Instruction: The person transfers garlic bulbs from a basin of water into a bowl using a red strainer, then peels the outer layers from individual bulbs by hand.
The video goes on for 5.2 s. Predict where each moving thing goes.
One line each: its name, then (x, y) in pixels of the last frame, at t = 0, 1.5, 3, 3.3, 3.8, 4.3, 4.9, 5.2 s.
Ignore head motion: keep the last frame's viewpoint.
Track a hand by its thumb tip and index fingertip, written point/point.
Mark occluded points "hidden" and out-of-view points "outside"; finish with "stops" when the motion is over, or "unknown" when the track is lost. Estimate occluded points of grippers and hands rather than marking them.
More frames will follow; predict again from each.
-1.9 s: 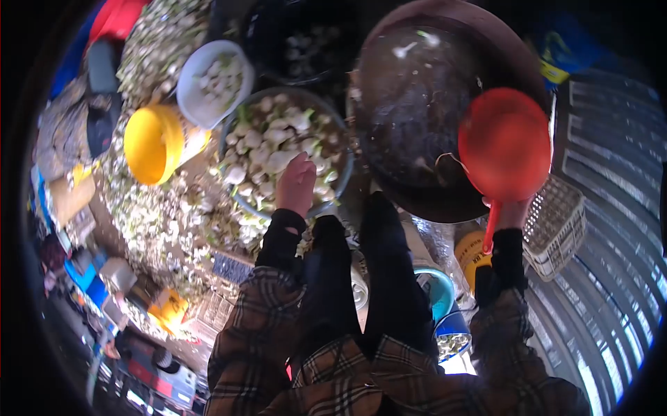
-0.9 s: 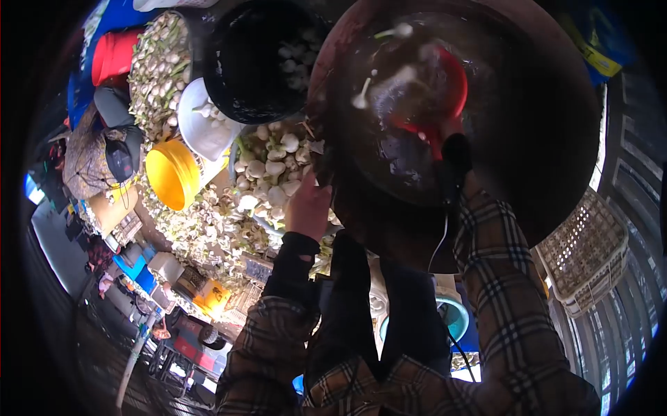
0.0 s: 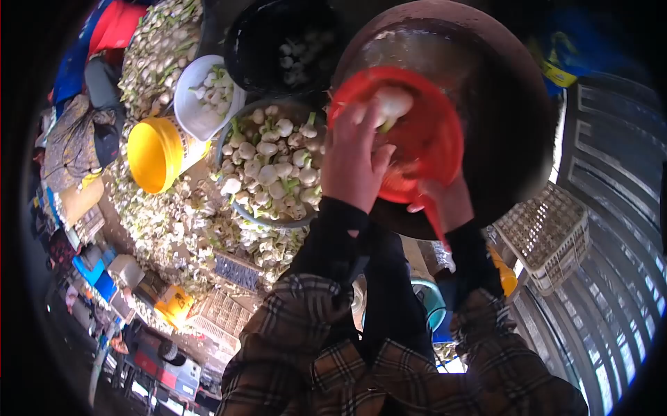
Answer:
red plastic strainer: (398, 133) (502, 159) (433, 110) (395, 106) (436, 125) (406, 172) (451, 160) (474, 142)
garlic bulb with green stem: hidden hidden (397, 103) (382, 102) (427, 126) (400, 183) (426, 166) (459, 143)
garlic bulb with green stem: hidden hidden (405, 154) (405, 154) (405, 154) (389, 176) (433, 148) (462, 127)
left hand: (382, 151)/(374, 105) (269, 210)/(268, 194) (333, 154)/(322, 144) (335, 153)/(324, 142) (336, 152)/(330, 142) (336, 152)/(327, 144) stops
right hand: (422, 185)/(435, 143) (508, 194)/(538, 176) (433, 121)/(442, 119) (411, 129)/(406, 131) (462, 138)/(461, 110) (435, 179)/(428, 152) (474, 188)/(470, 173) (484, 165)/(494, 152)

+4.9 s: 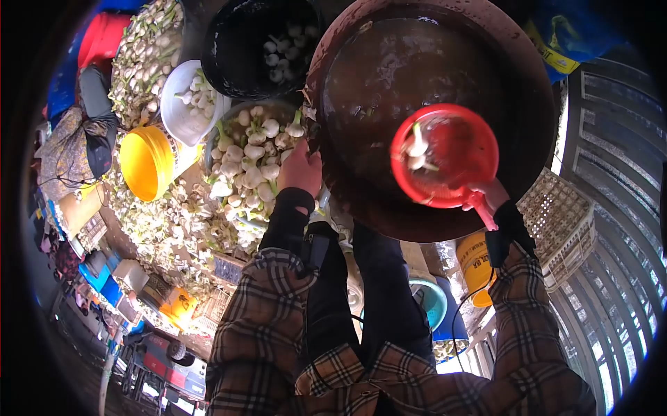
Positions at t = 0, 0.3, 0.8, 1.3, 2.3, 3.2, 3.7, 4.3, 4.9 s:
red plastic strainer: (445, 155) (470, 134) (385, 135) (355, 180) (232, 236) (244, 205) (295, 182) (407, 209) (409, 218)
garlic bulb with green stem: (418, 162) (454, 135) (377, 139) (356, 171) hidden hidden hidden hidden hidden
garlic bulb with green stem: (418, 147) (452, 120) (372, 126) (251, 224) hidden hidden hidden hidden hidden
garlic bulb with green stem: hidden (373, 131) (361, 140) (275, 222) hidden hidden hidden hidden hidden
left hand: (316, 154)/(308, 145) (316, 154)/(307, 147) (316, 155)/(306, 144) (313, 223)/(294, 188) (236, 243)/(223, 226) (245, 210)/(236, 197) (246, 222)/(242, 212) (258, 251)/(258, 242) (259, 268)/(259, 253)
right hand: (470, 185)/(467, 168) (481, 160)/(493, 145) (412, 152)/(418, 131) (396, 228)/(411, 179) (255, 270)/(269, 232) (266, 241)/(258, 208) (298, 252)/(324, 224) (422, 261)/(437, 248) (434, 264)/(448, 241)

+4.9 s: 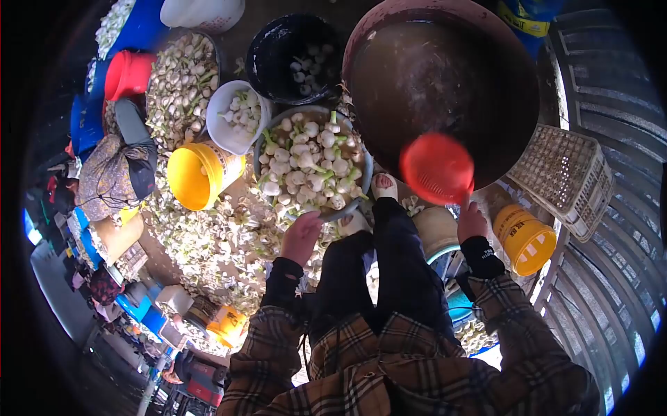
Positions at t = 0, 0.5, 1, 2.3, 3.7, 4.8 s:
red plastic strainer: (437, 168) (460, 143) (405, 276) (465, 342) stops
garlic bulb with green stem: hidden hidden hidden hidden (316, 180) (288, 300)
left hand: (320, 225)/(318, 215) (273, 246)/(273, 234) (212, 261)/(211, 257) (240, 310)/(240, 300) (261, 174)/(266, 171) (281, 299)/(285, 294)
right hand: (468, 210)/(474, 186) (445, 206)/(444, 199) (358, 329)/(357, 322) (314, 342)/(321, 329) (311, 190)/(317, 194) (287, 302)/(291, 298)

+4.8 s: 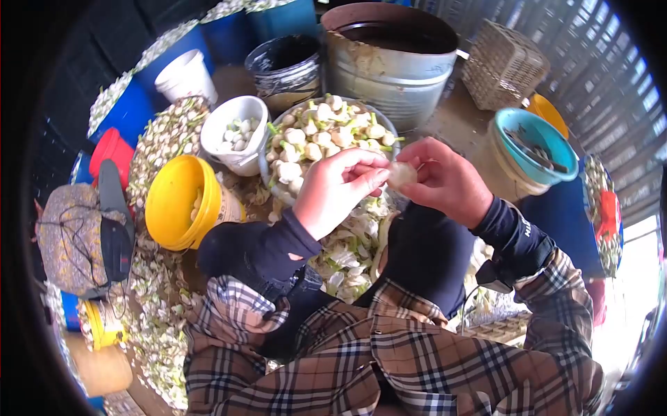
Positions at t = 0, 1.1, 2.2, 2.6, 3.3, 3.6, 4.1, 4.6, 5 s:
small white bucket of peeled garlic: hidden (479, 237) (432, 158) stops
garlic bulb with green stem: (401, 175) (340, 156) (386, 186) (374, 206) (341, 192) (316, 188) (333, 193) (327, 198) (317, 201)
left hand: (384, 180)/(385, 165) (339, 154)/(335, 146) (389, 194)/(380, 175) (359, 210)/(358, 203) (323, 196)/(324, 193) (281, 187)/(282, 187) (292, 192)/(294, 177) (310, 199)/(313, 190) (306, 199)/(308, 196)
right hand: (402, 191)/(402, 163) (493, 272)/(501, 258) (477, 183)/(472, 156) (379, 219)/(374, 198) (342, 194)/(343, 188) (331, 186)/(319, 188) (346, 186)/(331, 190) (341, 195)/(327, 197) (329, 198)/(320, 192)

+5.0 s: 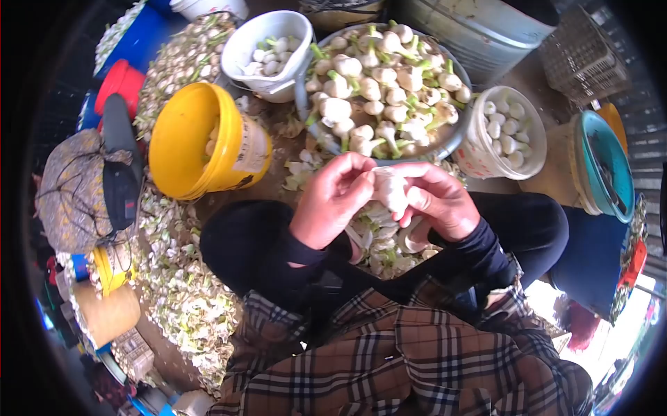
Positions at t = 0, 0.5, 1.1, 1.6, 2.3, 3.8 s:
garlic bulb with green stem: (389, 187) (403, 172) (420, 182) hidden hidden hidden
garlic bulb with green stem: hidden hidden (421, 133) (411, 129) (396, 171) (413, 190)
left hand: (373, 180)/(375, 173) (375, 176)/(376, 167) (397, 185)/(397, 170) (380, 184)/(385, 175) (375, 175)/(376, 154) (387, 195)/(391, 175)
right hand: (411, 191)/(395, 174) (403, 186)/(413, 160) (445, 181)/(431, 162) (403, 140)/(411, 120) (400, 187)/(405, 159) (441, 189)/(404, 175)

